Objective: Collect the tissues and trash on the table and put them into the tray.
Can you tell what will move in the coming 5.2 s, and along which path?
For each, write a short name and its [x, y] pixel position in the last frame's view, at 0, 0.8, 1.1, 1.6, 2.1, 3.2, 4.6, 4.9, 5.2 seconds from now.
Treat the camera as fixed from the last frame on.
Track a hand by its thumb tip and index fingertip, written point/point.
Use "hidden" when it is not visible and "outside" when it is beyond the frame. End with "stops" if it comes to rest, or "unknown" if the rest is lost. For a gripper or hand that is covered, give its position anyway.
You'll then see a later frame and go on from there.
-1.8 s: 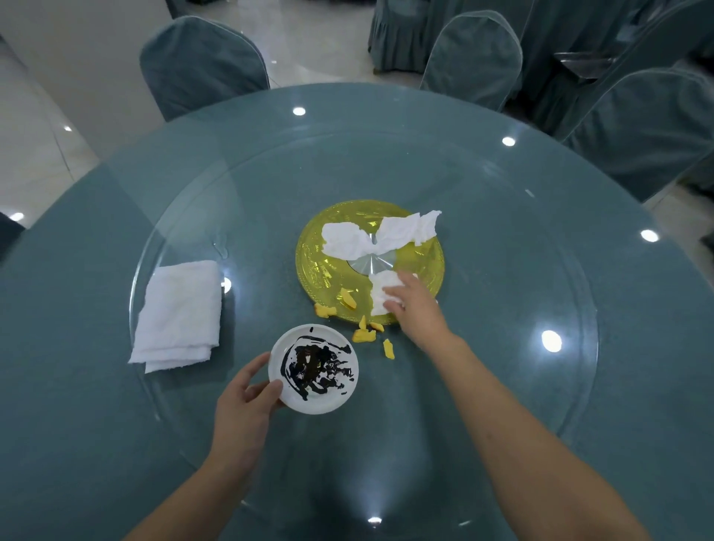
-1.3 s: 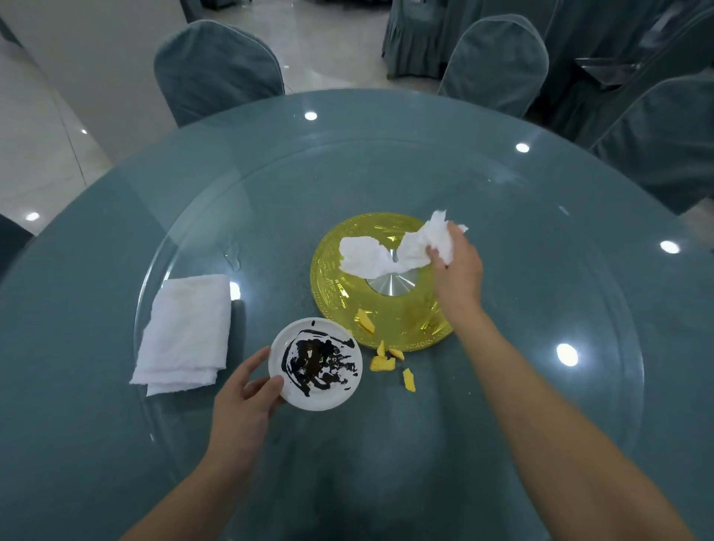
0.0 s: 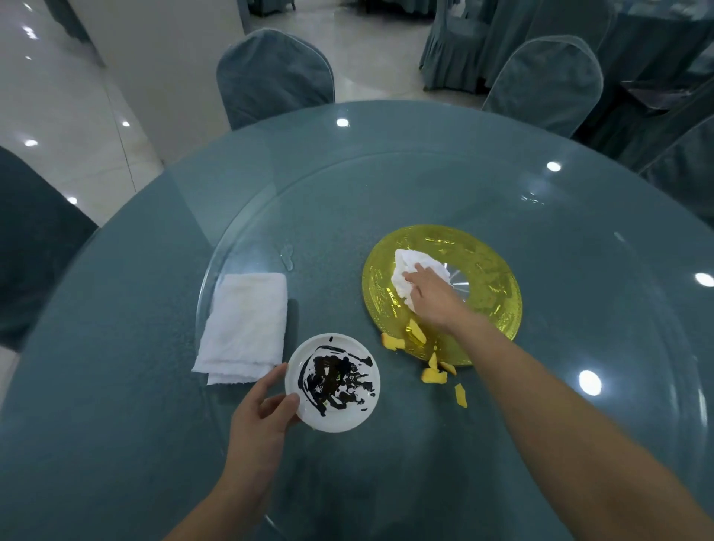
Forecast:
small white plate with dark sauce: [332, 383] [330, 382] [324, 387] [328, 394] [322, 425] outside [303, 528] [305, 530] [301, 525]
crumpled white tissues: [415, 276] [404, 283] [416, 284] [412, 281] [404, 301] [371, 378] [450, 364] [414, 404] [390, 327]
yellow peel scraps: [432, 365] [432, 365] [432, 365] [432, 365] [432, 365] [392, 419] [428, 466] [412, 517] [387, 518]
left hand: [297, 399]/[292, 366] [293, 399]/[287, 366] [286, 405]/[282, 370] [289, 411]/[285, 376] [285, 443]/[280, 407] outside/[212, 536] outside/[257, 507] outside/[261, 509] outside/[257, 506]
right hand: [414, 284]/[407, 269] [410, 295]/[403, 280] [417, 279]/[422, 271] [418, 287]/[410, 270] [424, 321]/[402, 296] [401, 398]/[376, 388] [467, 394]/[451, 376] [439, 427]/[419, 404] [409, 348]/[393, 333]

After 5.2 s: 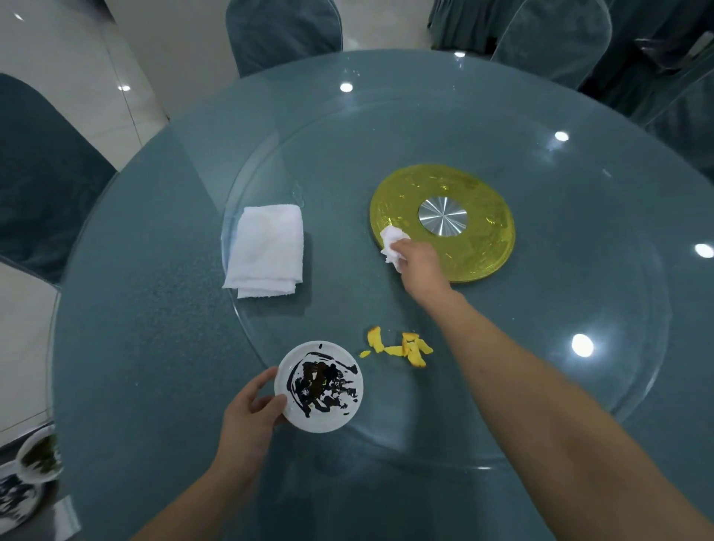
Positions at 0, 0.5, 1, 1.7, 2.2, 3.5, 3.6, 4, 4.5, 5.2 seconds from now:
small white plate with dark sauce: [319, 386] [308, 380] [324, 393] [344, 404] [340, 407] [303, 401] [304, 404] [313, 408] [314, 409] [336, 507]
crumpled white tissues: [394, 245] [386, 247] [421, 279] [456, 333] [439, 352] [286, 286] [298, 305] [346, 339] [370, 312] [432, 343]
yellow peel scraps: [402, 347] [402, 347] [402, 347] [402, 347] [402, 347] [334, 325] [344, 340] [383, 378] [392, 375] [411, 386]
left hand: [285, 400]/[283, 371] [275, 392]/[271, 363] [291, 406]/[289, 375] [311, 413]/[312, 381] [303, 420]/[304, 387] [261, 370]/[279, 346] [260, 374]/[281, 348] [268, 380]/[289, 353] [272, 380]/[290, 355] [288, 491]/[311, 469]
right hand: [410, 263]/[396, 252] [404, 262]/[390, 248] [442, 296]/[426, 277] [475, 347]/[459, 326] [464, 374]/[444, 359] [314, 292]/[293, 295] [328, 306]/[304, 312] [378, 337]/[348, 338] [395, 328]/[373, 321] [439, 364]/[431, 345]

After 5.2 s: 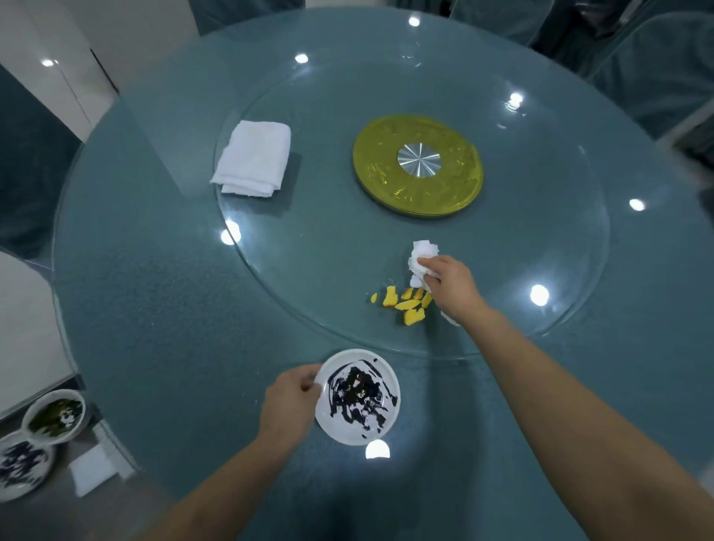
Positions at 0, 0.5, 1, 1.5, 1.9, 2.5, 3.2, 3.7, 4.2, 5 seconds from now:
small white plate with dark sauce: [357, 396] [379, 394] [375, 370] [367, 362] [356, 353] [348, 343] [362, 348] [361, 355] [352, 350] [343, 346]
crumpled white tissues: [423, 263] [416, 282] [405, 311] [390, 334] [385, 252] [383, 261] [382, 278] [373, 321] [369, 249] [369, 271]
yellow peel scraps: [407, 303] [394, 314] [381, 326] [362, 330] [354, 329] [358, 328] [365, 330] [357, 348] [347, 347] [342, 349]
left hand: [314, 389]/[331, 371] [345, 394]/[348, 388] [340, 376]/[341, 371] [336, 370]/[335, 364] [324, 362]/[324, 355] [316, 353]/[317, 346] [331, 360]/[329, 353] [332, 369]/[331, 362] [321, 365]/[320, 358] [313, 365]/[313, 357]
right hand: [431, 279]/[422, 266] [420, 295]/[411, 281] [406, 322]/[401, 305] [396, 329]/[392, 311] [397, 269]/[390, 263] [391, 273]/[387, 257] [397, 293]/[384, 284] [384, 336]/[373, 328] [381, 258]/[372, 249] [376, 276]/[368, 265]

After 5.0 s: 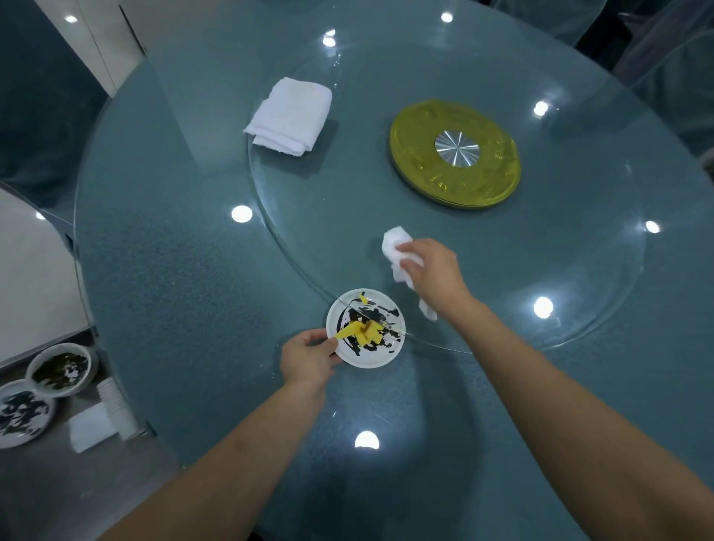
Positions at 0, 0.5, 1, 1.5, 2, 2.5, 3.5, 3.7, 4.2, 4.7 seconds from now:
small white plate with dark sauce: [366, 328] [362, 330] [357, 338] [324, 322] [316, 306] [333, 330] [391, 363] [388, 362] [285, 407] [36, 537]
crumpled white tissues: [399, 254] [362, 299] [366, 307] [342, 204] [310, 276] [338, 295] [474, 313] [434, 348] [329, 374] [81, 494]
yellow peel scraps: [364, 331] [359, 332] [354, 340] [321, 329] [316, 312] [330, 337] [386, 368] [385, 369] [283, 415] outside
left hand: [333, 344]/[334, 336] [332, 343]/[331, 334] [325, 351]/[325, 345] [291, 338]/[290, 330] [286, 321]/[284, 313] [302, 342]/[301, 334] [355, 371]/[354, 362] [353, 374]/[351, 364] [248, 433]/[248, 422] outside
right hand: [407, 260]/[400, 248] [379, 316]/[366, 309] [380, 326]/[370, 317] [350, 209]/[341, 203] [332, 284]/[318, 280] [357, 311]/[344, 302] [471, 331]/[470, 321] [440, 356]/[432, 343] [327, 381]/[325, 363] [88, 505]/[75, 483]

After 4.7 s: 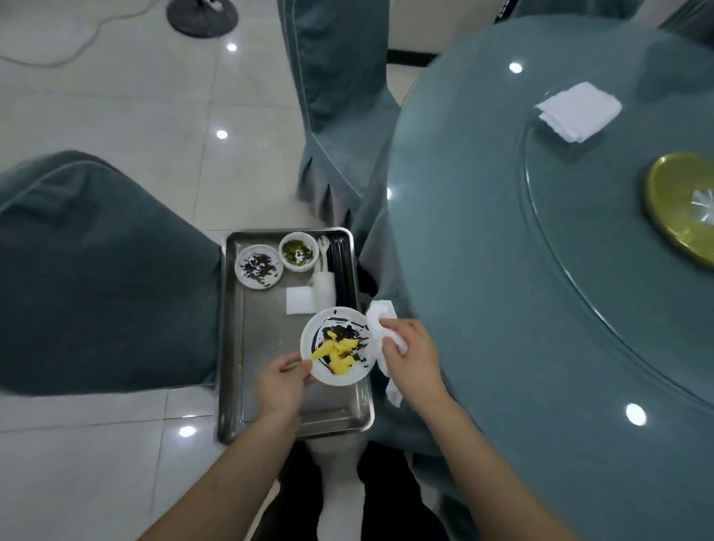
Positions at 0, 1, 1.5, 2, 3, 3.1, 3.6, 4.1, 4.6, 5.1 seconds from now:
small white plate with dark sauce: [338, 346] [381, 363] [388, 366] [391, 375] [391, 369] [384, 369] [303, 337] [258, 287] [254, 271] [254, 271]
crumpled white tissues: [384, 332] [516, 313] [472, 308] [498, 298] [452, 318] [432, 319] [345, 311] [311, 309] [305, 319] [271, 327]
yellow peel scraps: [337, 352] [378, 369] [386, 372] [389, 380] [386, 376] [379, 376] [301, 342] [258, 290] [255, 276] [255, 276]
left hand: [310, 364]/[307, 355] [352, 372]/[351, 364] [367, 376]/[361, 366] [367, 384]/[363, 373] [359, 379]/[356, 369] [351, 377]/[349, 368] [276, 350]/[272, 345] [243, 301]/[240, 297] [240, 292]/[234, 287] [228, 300]/[221, 293]
right hand: [388, 341]/[380, 324] [520, 314]/[518, 301] [495, 334]/[486, 316] [513, 321]/[504, 308] [455, 345]/[450, 328] [432, 345]/[426, 328] [335, 314]/[334, 301] [298, 300]/[294, 292] [291, 310]/[287, 299] [264, 325]/[261, 309]

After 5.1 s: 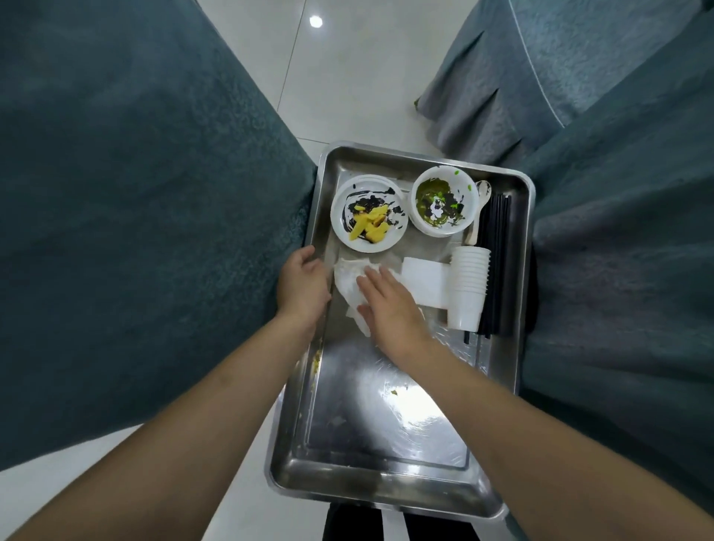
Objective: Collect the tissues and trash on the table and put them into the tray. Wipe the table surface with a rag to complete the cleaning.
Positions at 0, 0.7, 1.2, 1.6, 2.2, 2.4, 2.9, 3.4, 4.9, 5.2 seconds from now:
crumpled white tissues: [355, 288] [349, 297] [325, 273] [325, 273] [325, 273] [325, 273] hidden hidden hidden hidden
left hand: [322, 263]/[312, 245] [307, 308]/[304, 286] outside/[695, 336] unknown
right hand: [366, 309]/[365, 281] [370, 312]/[363, 279] outside unknown

